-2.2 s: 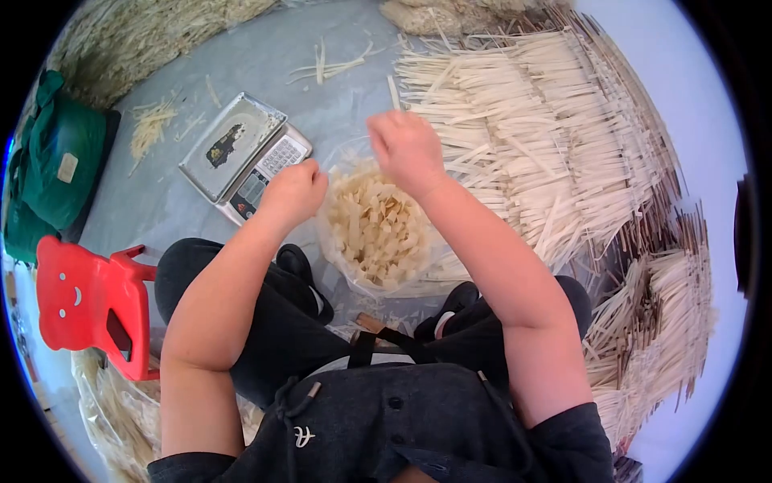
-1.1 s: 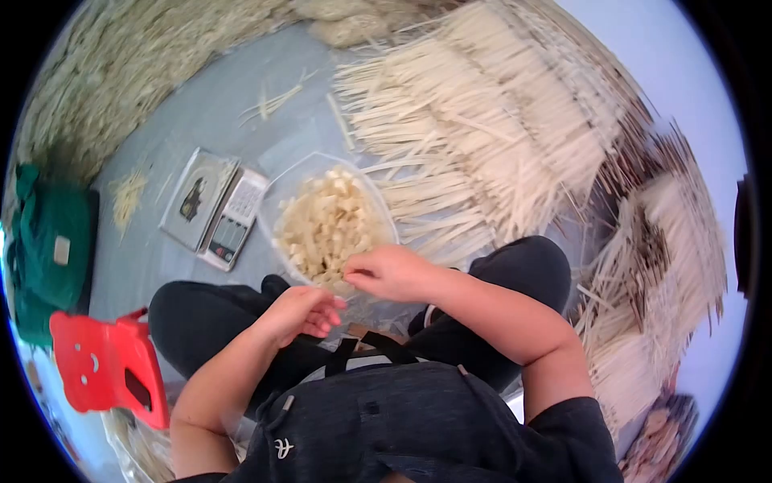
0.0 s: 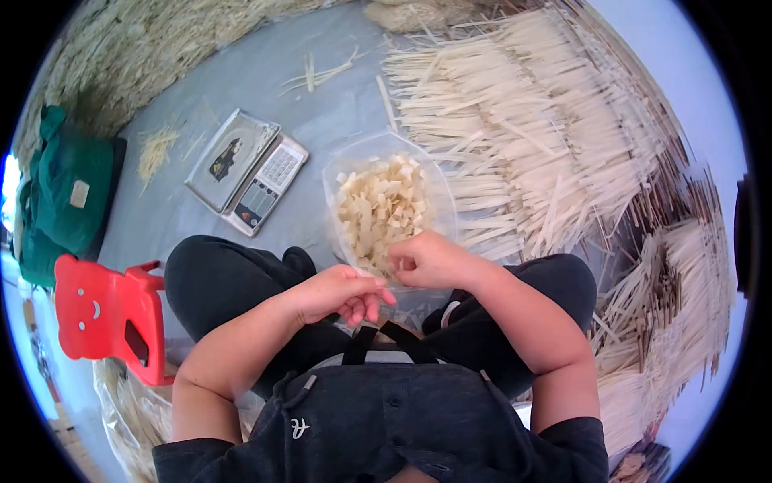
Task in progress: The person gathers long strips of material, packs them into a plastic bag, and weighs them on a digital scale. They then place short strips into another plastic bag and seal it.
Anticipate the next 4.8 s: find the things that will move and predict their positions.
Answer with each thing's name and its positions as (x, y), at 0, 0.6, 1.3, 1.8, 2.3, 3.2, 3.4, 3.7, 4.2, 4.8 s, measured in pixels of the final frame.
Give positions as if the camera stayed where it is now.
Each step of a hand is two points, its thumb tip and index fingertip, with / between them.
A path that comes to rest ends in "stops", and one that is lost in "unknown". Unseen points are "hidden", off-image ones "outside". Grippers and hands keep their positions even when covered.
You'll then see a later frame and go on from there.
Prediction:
clear zip bag of pale strips: (386, 211) (385, 216) (390, 216) (373, 193) (317, 192) (402, 195) (388, 201) (383, 204) (379, 205) (382, 227)
left hand: (382, 282)/(389, 303) (381, 281)/(388, 301) (344, 187)/(329, 216) (316, 156)/(312, 181) (256, 160)/(260, 184) (348, 179)/(339, 206) (337, 188)/(327, 210) (336, 196)/(329, 216) (330, 189)/(310, 206) (340, 177)/(327, 184)
right hand: (400, 277)/(402, 272) (404, 275)/(406, 271) (436, 231)/(454, 243) (409, 185)/(425, 201) (386, 184)/(385, 202) (470, 173)/(468, 195) (435, 188)/(446, 204) (436, 186)/(446, 205) (403, 281)/(412, 269) (447, 180)/(454, 175)

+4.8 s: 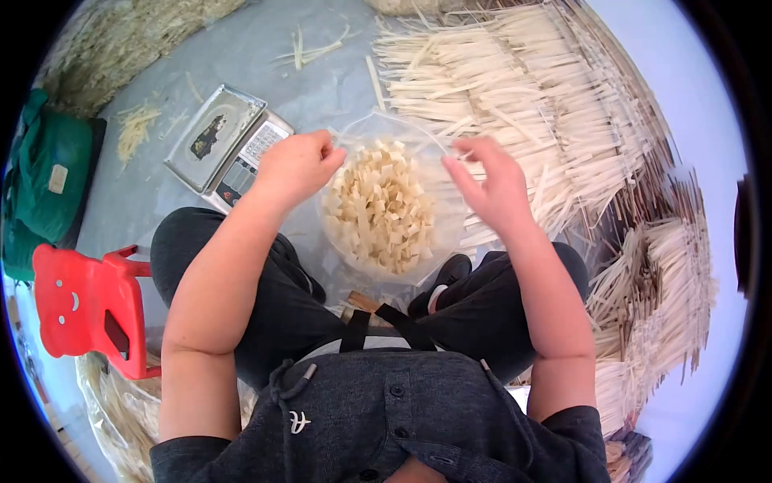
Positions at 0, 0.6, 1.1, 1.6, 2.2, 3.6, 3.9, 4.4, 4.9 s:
clear zip bag of pale strips: (382, 205) (376, 169) (382, 167) (377, 178) (365, 183) (362, 181) (359, 182) (361, 179) (367, 176)
left hand: (338, 152)/(322, 159) (329, 169)/(304, 188) (345, 154)/(338, 180) (357, 183)/(342, 206) (339, 197)/(321, 220) (344, 204)/(326, 223) stops
right hand: (453, 159)/(459, 154) (440, 174)/(454, 186) (426, 159)/(432, 181) (412, 169)/(423, 188) (351, 185)/(360, 182) (384, 172)/(387, 166) (385, 185)/(382, 178) (390, 197)/(388, 189) (392, 203)/(395, 201)

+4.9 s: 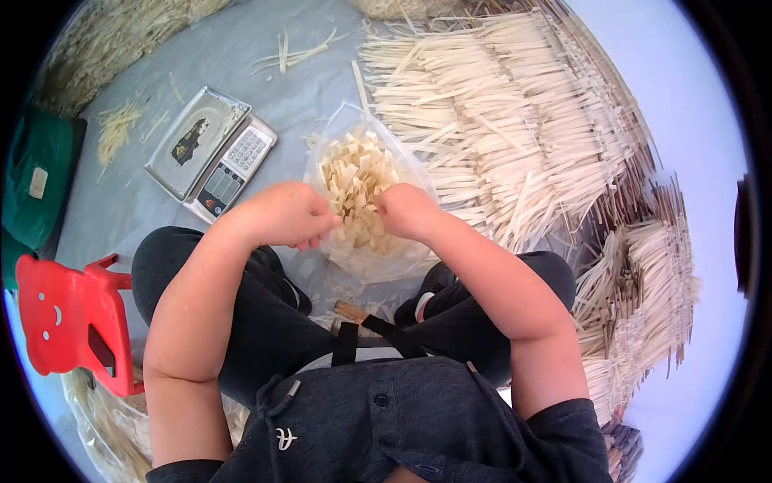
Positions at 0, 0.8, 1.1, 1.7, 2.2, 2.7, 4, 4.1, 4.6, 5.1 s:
clear zip bag of pale strips: (365, 191) (361, 196) (358, 197) (358, 194) (361, 195) (360, 197) (360, 195) (360, 195) (381, 182) (357, 181)
left hand: (340, 222)/(319, 239) (335, 221)/(316, 239) (338, 220)/(317, 236) (336, 223)/(316, 237) (339, 222)/(317, 238) (338, 221)/(318, 236) (338, 213)/(303, 240) (322, 203)/(292, 229) (336, 157)/(330, 189) (297, 140)/(290, 162)
right hand: (385, 216)/(388, 213) (369, 193)/(367, 192) (361, 194)/(364, 192) (362, 196)/(366, 187) (371, 186)/(369, 182) (355, 198)/(360, 185) (405, 190)/(398, 166) (439, 176)/(432, 146) (431, 163)/(432, 177) (388, 167)/(395, 175)

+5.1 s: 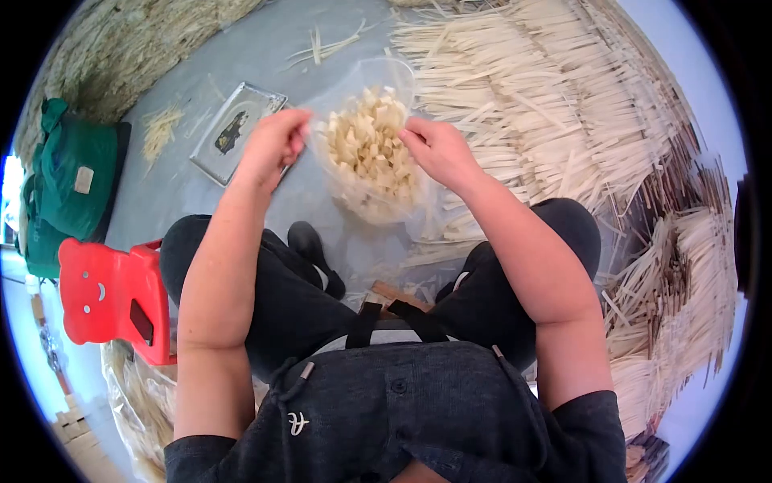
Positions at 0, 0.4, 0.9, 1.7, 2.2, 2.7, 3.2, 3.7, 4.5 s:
clear zip bag of pale strips: (370, 149) (325, 162) (415, 149) (406, 157) (395, 167) (385, 155) (406, 165) (398, 209) (409, 229)
left hand: (310, 113)/(304, 134) (277, 126)/(268, 146) (367, 134)/(360, 157) (347, 134)/(333, 167) (362, 150)/(344, 181) (351, 145)/(337, 177) (344, 144)/(321, 180) (376, 191)/(370, 221) (390, 211)/(377, 230)
right hand: (402, 134)/(412, 143) (385, 152)/(388, 166) (488, 129)/(486, 147) (466, 116)/(463, 137) (379, 83)/(375, 72) (422, 198)/(430, 179) (483, 142)/(498, 150) (423, 196)/(435, 205) (422, 241)/(435, 250)

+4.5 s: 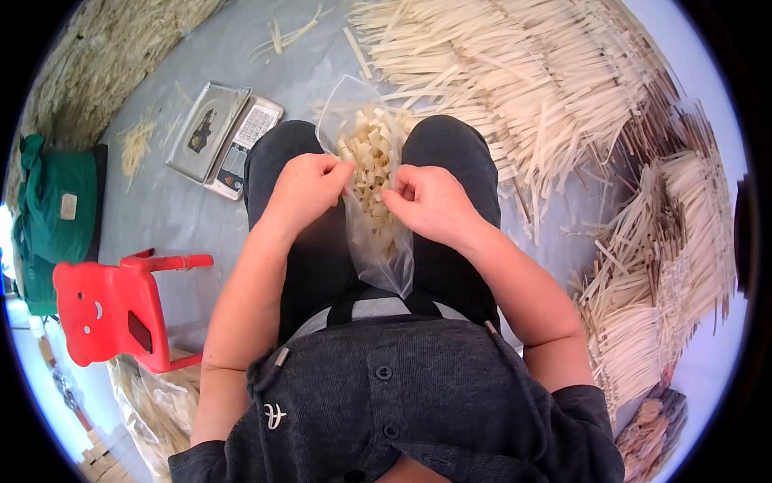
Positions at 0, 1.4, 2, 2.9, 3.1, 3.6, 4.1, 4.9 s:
clear zip bag of pale strips: (372, 181) (379, 182) (376, 181) (379, 165) stops
left hand: (349, 166)/(341, 188) (357, 168)/(339, 200) (375, 225)/(376, 246) (383, 181)/(379, 206) (374, 188)/(372, 221) (382, 197)/(375, 226) (378, 196)/(376, 224) (385, 200)/(376, 228)
right hand: (385, 191)/(401, 199) (402, 300)/(426, 302) (398, 220)/(425, 229) (389, 168)/(397, 175) (376, 164)/(386, 177) (395, 275)/(412, 278) (398, 282)/(420, 282) (398, 263)/(415, 268)

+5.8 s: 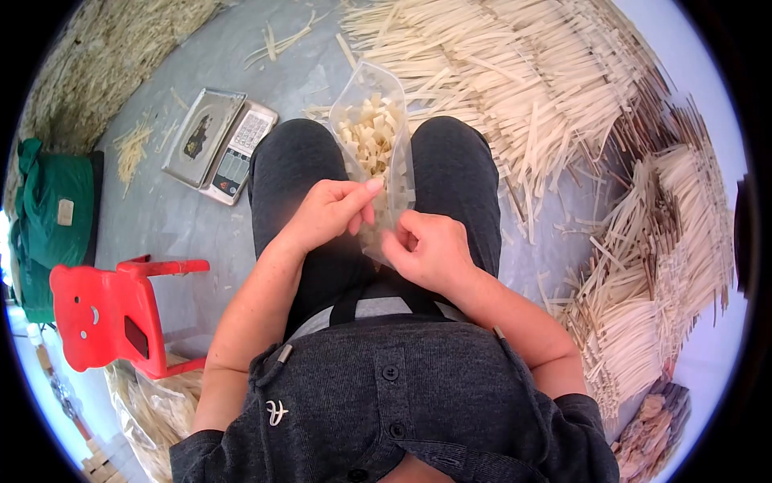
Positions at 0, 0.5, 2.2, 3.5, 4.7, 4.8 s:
left hand: (378, 185)/(368, 222) (387, 281)/(359, 277) (395, 266)/(370, 268) stops
right hand: (391, 237)/(407, 244) (386, 220)/(401, 227) (382, 181)/(398, 188) (374, 150)/(388, 158) (367, 125)/(384, 133) (368, 120)/(383, 128)

